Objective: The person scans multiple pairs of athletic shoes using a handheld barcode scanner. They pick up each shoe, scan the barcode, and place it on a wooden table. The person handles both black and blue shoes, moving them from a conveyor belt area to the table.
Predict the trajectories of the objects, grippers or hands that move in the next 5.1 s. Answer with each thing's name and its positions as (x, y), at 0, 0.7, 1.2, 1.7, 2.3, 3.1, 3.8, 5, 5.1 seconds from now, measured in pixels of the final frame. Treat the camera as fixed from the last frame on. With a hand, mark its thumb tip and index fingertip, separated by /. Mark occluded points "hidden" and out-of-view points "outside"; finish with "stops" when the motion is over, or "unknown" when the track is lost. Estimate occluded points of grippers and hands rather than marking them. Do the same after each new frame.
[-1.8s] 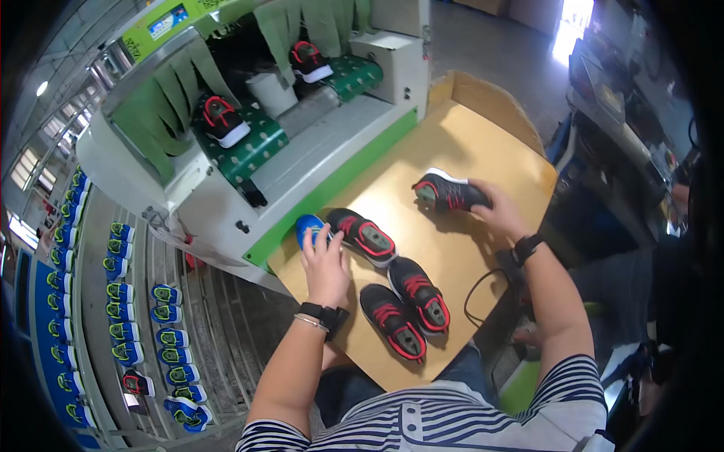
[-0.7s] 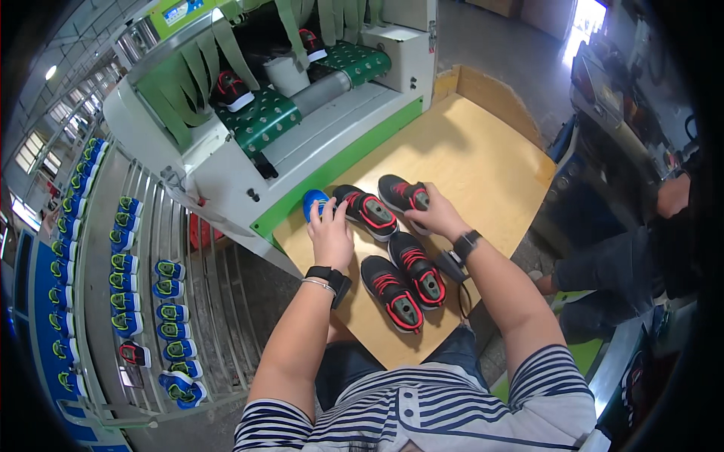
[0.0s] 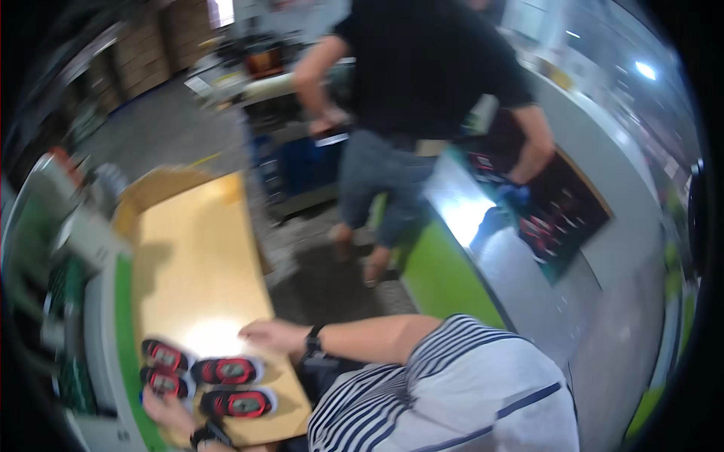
black sneaker with red laces: (167, 356) (167, 356) (167, 356) (167, 356) (167, 356) (167, 356) (167, 356) (135, 324) (120, 314)
black sneaker with red laces: hidden (140, 296) (140, 296) (140, 296) (140, 296) (140, 296) (140, 296) (52, 376) (54, 376)
left hand: (164, 388)/(147, 385) (152, 403)/(140, 408) (154, 405)/(141, 408) (153, 403)/(141, 408) (153, 404)/(141, 409) (164, 404)/(153, 406) (171, 401)/(157, 404) unknown
right hand: (249, 340)/(241, 336) (253, 361)/(235, 353) (254, 362)/(236, 355) unknown

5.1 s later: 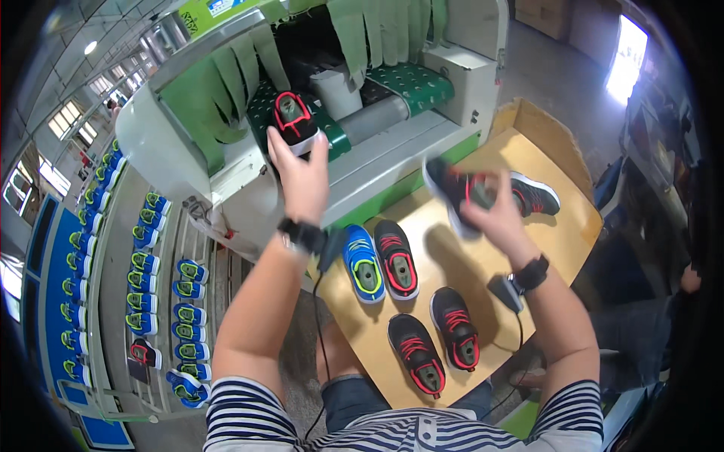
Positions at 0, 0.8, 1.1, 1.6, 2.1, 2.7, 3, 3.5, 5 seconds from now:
black sneaker with red laces: (458, 197) (393, 67) (393, 67) (393, 67) (393, 67) hidden hidden hidden hidden
black sneaker with red laces: (455, 329) (455, 329) (455, 329) (455, 329) (486, 184) (405, 67) stops
black sneaker with red laces: (532, 195) (534, 211) (527, 284) (413, 235) (295, 118) (294, 107) stops
black sneaker with red laces: hidden hidden hidden (522, 223) (507, 189) (498, 170) (477, 256) (449, 333) (452, 336)
left hand: (333, 140)/(278, 128) (401, 253)/(390, 232) (414, 260)/(402, 216) (420, 254)/(379, 199) (318, 108)/(268, 109) (334, 296)/(317, 260) (349, 314)/(334, 281) (432, 363)/(421, 330) (416, 371)/(411, 333)
right hand: (465, 205)/(484, 167) (546, 244)/(554, 224) (548, 287)/(556, 272) (469, 330)/(482, 284) (498, 215)/(520, 162) (474, 165)/(497, 145) (483, 278)/(483, 242) (447, 355)/(466, 317) (502, 232)/(518, 216)

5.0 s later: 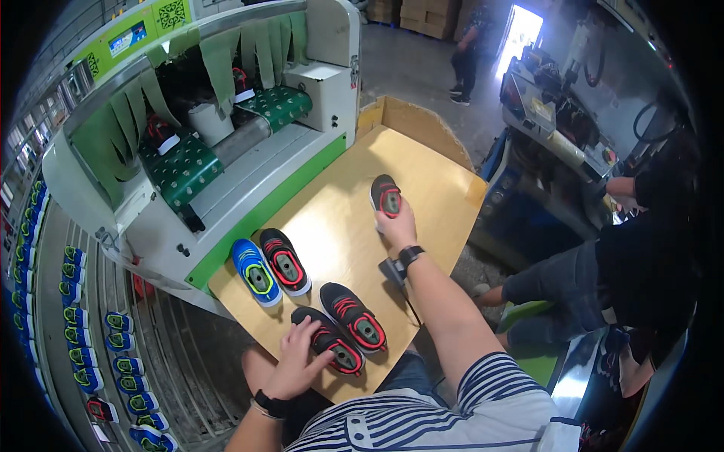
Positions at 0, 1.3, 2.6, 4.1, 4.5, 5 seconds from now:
black sneaker with red laces: (285, 261) (285, 261) (285, 261) (278, 255) (286, 105) (246, 92)
black sneaker with red laces: (353, 316) (258, 78) (226, 93) hidden hidden hidden
black sneaker with red laces: (386, 198) (168, 138) (168, 138) hidden hidden hidden
black sneaker with red laces: hidden hidden (365, 174) (168, 135) (175, 145) (175, 145)
left hand: (332, 357)/(315, 324) (288, 269)/(260, 238) (354, 329)/(339, 304) (195, 143)/(154, 141) (251, 204)/(207, 173) (322, 336)/(300, 300)
right hand: (376, 216)/(389, 198) (269, 98)/(268, 69) (384, 327)/(389, 297) (281, 285)/(275, 243) (289, 117)/(302, 83) (333, 278)/(315, 256)

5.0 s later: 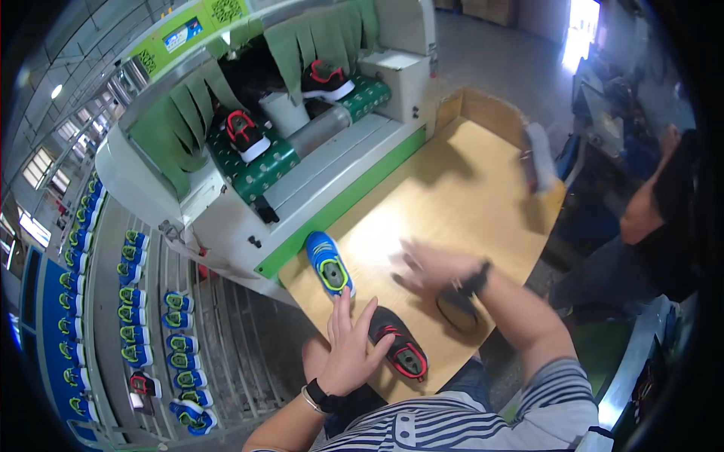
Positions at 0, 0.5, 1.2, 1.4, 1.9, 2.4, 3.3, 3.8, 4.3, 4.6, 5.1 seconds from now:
black sneaker with red laces: (397, 344) (399, 343) (399, 365) (399, 365) (389, 345) (346, 68) (316, 86) (316, 86) hidden hidden hidden
black sneaker with red laces: (537, 158) (537, 158) (433, 198) (408, 293) (262, 143) (238, 138) (238, 138) (238, 138) hidden hidden hidden
black sneaker with red laces: hidden hidden hidden hidden hidden hidden (437, 148) (437, 148) (445, 166) (352, 238) (375, 244)
left hand: (394, 338)/(377, 300) (420, 330)/(412, 309) (405, 322)/(378, 278) (428, 345)/(383, 263) (279, 141)/(241, 127) (315, 228)/(277, 196) (358, 333)/(331, 305) (357, 333)/(331, 307) (359, 340)/(334, 312) (367, 335)/(340, 307) (372, 323)/(346, 297)
right hand: (411, 276)/(395, 252) (453, 333)/(458, 307) (445, 179)/(452, 165) (401, 224)/(400, 210) (402, 374)/(389, 335) (367, 85)/(366, 51) (442, 365)/(440, 319) (482, 268)/(483, 259) (452, 163)/(471, 164) (368, 244)/(365, 221) (439, 294)/(433, 266)

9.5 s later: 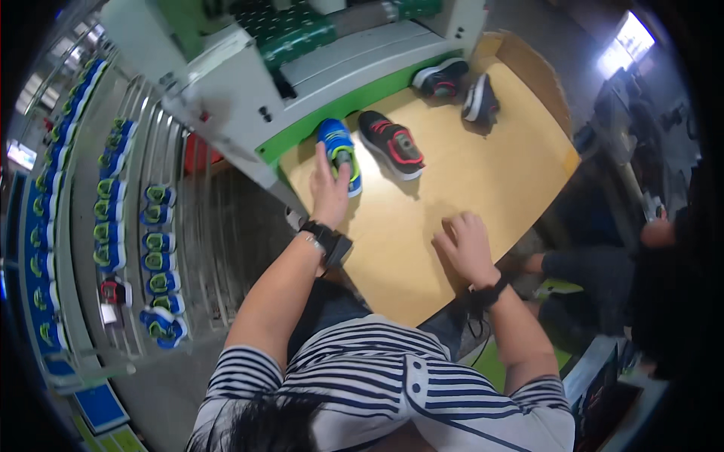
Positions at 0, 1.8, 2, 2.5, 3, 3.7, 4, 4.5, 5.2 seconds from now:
blue sneaker with lime trim: (339, 155) (339, 156) (335, 153) (313, 184) (312, 187) (306, 179) stops
black sneaker with red laces: (481, 102) (434, 124) (432, 136) (419, 160) (419, 160) (419, 160) (419, 160) (423, 153) outside
black sneaker with red laces: hidden hidden (608, 117) (608, 117) (493, 104) (477, 200) (470, 191) (278, 5) outside
left hand: (346, 165)/(320, 146) (356, 185)/(316, 151) (354, 179)/(318, 146) (296, 193)/(281, 179) (296, 194)/(296, 178) (468, 239)/(464, 181) (470, 186)/(463, 156) outside (376, 185)/(366, 144)
right hand: (438, 236)/(447, 223) (424, 127)/(435, 107) (423, 144)/(431, 118) (430, 118)/(442, 109) (475, 110)/(479, 108) (503, 244)/(503, 241) (497, 224)/(497, 214) (430, 162)/(447, 136) (389, 88)/(377, 67)

